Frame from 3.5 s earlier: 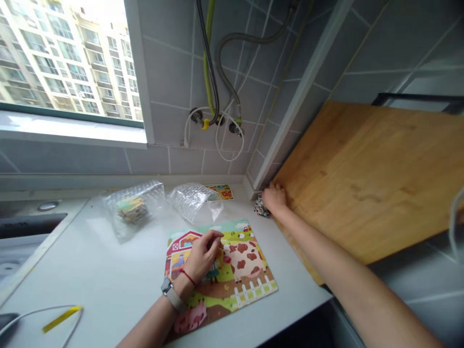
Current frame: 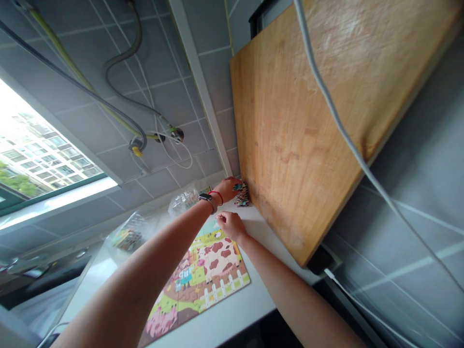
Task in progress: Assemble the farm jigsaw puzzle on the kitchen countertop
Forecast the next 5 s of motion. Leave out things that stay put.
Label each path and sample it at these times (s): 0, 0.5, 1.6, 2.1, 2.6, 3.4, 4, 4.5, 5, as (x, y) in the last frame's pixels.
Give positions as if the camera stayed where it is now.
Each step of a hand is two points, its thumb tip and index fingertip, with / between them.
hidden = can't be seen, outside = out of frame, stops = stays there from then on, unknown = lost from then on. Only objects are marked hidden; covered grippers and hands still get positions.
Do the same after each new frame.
small bunch of teal and purple puzzle pieces: (239, 187) (237, 186) (218, 217) (209, 243) (207, 258) (202, 252) hidden hidden hidden
left hand: (236, 191)/(242, 185) (238, 191)/(240, 184) (212, 221)/(218, 217) (196, 255)/(193, 236) (199, 263)/(202, 250) (194, 256)/(192, 252) (183, 246)/(187, 246) (176, 243)/(182, 241) (178, 243)/(182, 243)
right hand: (218, 217)/(215, 221) (217, 219)/(214, 222) (221, 202)/(217, 212) (200, 239)/(201, 234) (200, 240)/(200, 234) (198, 255)/(191, 241) (209, 227)/(211, 220) (199, 241)/(199, 240) (203, 233)/(204, 234)

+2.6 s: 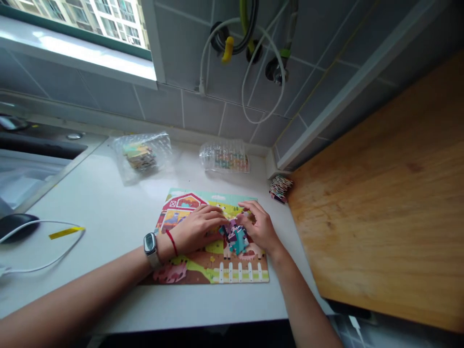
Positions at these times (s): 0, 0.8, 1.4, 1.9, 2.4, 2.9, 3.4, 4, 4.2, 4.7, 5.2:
small bunch of teal and purple puzzle pieces: (236, 236) (232, 227) hidden hidden hidden hidden hidden hidden hidden hidden hidden
turquoise puzzle piece: hidden hidden (240, 238) (240, 238) (240, 238) (241, 236) (253, 228) (258, 208) (252, 205) stops
left hand: (223, 235)/(231, 224) (221, 224)/(219, 218) (210, 206)/(212, 208) (210, 203)/(214, 203) (211, 203)/(212, 203) (211, 208)/(217, 204) (210, 211)/(219, 201) (211, 213)/(218, 210) (209, 213)/(217, 211) (209, 214)/(217, 213) (215, 219)/(222, 217)
right hand: (237, 215)/(235, 206) (226, 227)/(224, 209) (249, 205)/(250, 197) (236, 216)/(234, 214) (243, 209)/(241, 210) (239, 248)/(236, 223) (253, 225)/(260, 220) (262, 203)/(263, 201) (260, 201)/(261, 197) (245, 235)/(245, 216) (235, 241)/(236, 220)

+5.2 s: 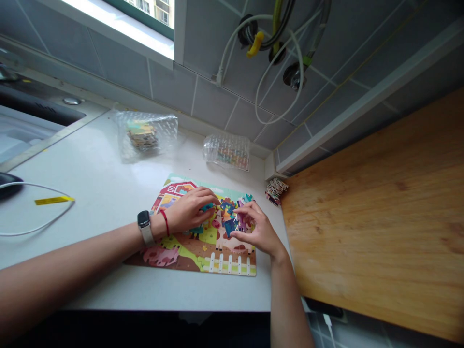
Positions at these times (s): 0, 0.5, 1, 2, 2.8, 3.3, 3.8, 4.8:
purple puzzle piece: (244, 221) (218, 249) stops
blue puzzle piece: (230, 226) (216, 237) stops
left hand: (213, 210)/(220, 208) (218, 232)/(228, 217) (217, 223)/(222, 212) (214, 248)/(231, 225) (215, 233)/(219, 233) (217, 229)/(219, 231) (217, 228)/(219, 231) (284, 189)/(283, 182)
right hand: (230, 233)/(233, 214) (248, 204)/(243, 206) (244, 207)/(244, 201) (231, 228)/(228, 217) (249, 202)/(253, 205) (244, 204)/(244, 199) (247, 203)/(246, 197) (267, 201)/(259, 207)

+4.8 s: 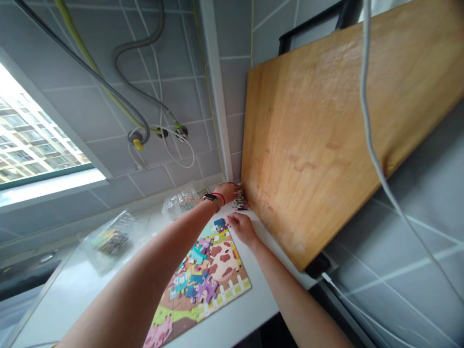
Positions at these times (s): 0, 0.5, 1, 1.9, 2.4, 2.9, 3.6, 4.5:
small stack of multicolored puzzle pieces: (238, 190) (236, 187) (227, 224) (236, 224) stops
purple puzzle piece: (207, 288) (207, 288) (207, 288) (207, 288) (207, 288) (209, 284) (204, 303) (190, 309)
left hand: (240, 195)/(238, 190) (234, 188)/(234, 187) (223, 227)/(231, 223) (175, 280)/(181, 259) (168, 271)/(181, 268) (186, 301)/(190, 287) (187, 294)/(187, 283) (183, 288)/(187, 284)

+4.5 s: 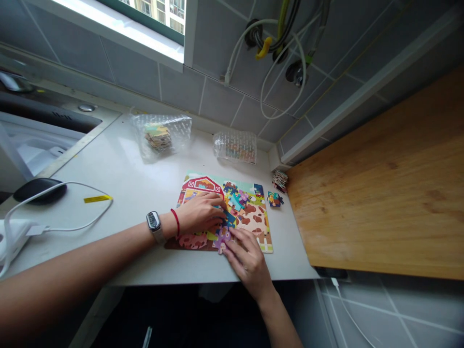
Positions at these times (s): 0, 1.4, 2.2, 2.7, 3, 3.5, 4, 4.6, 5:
purple puzzle piece: (223, 240) (221, 239) (234, 245) (237, 248) (247, 250) (249, 234) (250, 229) (248, 218) (247, 211)
blue puzzle piece: (229, 220) (227, 221) (237, 228) (237, 230) (248, 233) (249, 219) (249, 215) hidden hidden
left hand: (223, 222)/(225, 220) (222, 223)/(226, 220) (237, 217)/(245, 209) (226, 207)/(227, 200) (229, 225)/(237, 215) (236, 206)/(240, 197) (230, 199)/(241, 196) (238, 196)/(244, 193) (233, 199)/(242, 199)
right hand: (228, 250)/(222, 242) (226, 250)/(219, 238) (239, 253)/(234, 245) (238, 260)/(237, 243) (249, 262)/(246, 245) (251, 244)/(249, 228) (253, 239)/(249, 230) (255, 202)/(249, 194) (251, 210)/(248, 203)

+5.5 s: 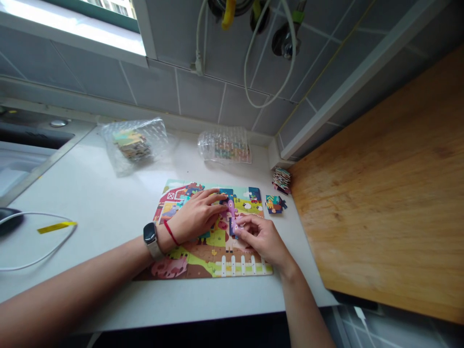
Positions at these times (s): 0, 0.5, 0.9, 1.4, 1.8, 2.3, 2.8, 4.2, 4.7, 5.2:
purple puzzle piece: (234, 225) (230, 226) (228, 225) (230, 224) (240, 211) (239, 212) (240, 211) (242, 210) (233, 214) (233, 214)
right hand: (236, 230)/(235, 225) (227, 233)/(226, 224) (225, 235)/(226, 228) (228, 232)/(228, 221) (247, 221)/(236, 217) (240, 216)/(235, 214) (241, 224)/(234, 212) (238, 214)/(241, 205) (243, 225)/(231, 218) (243, 223)/(236, 226)

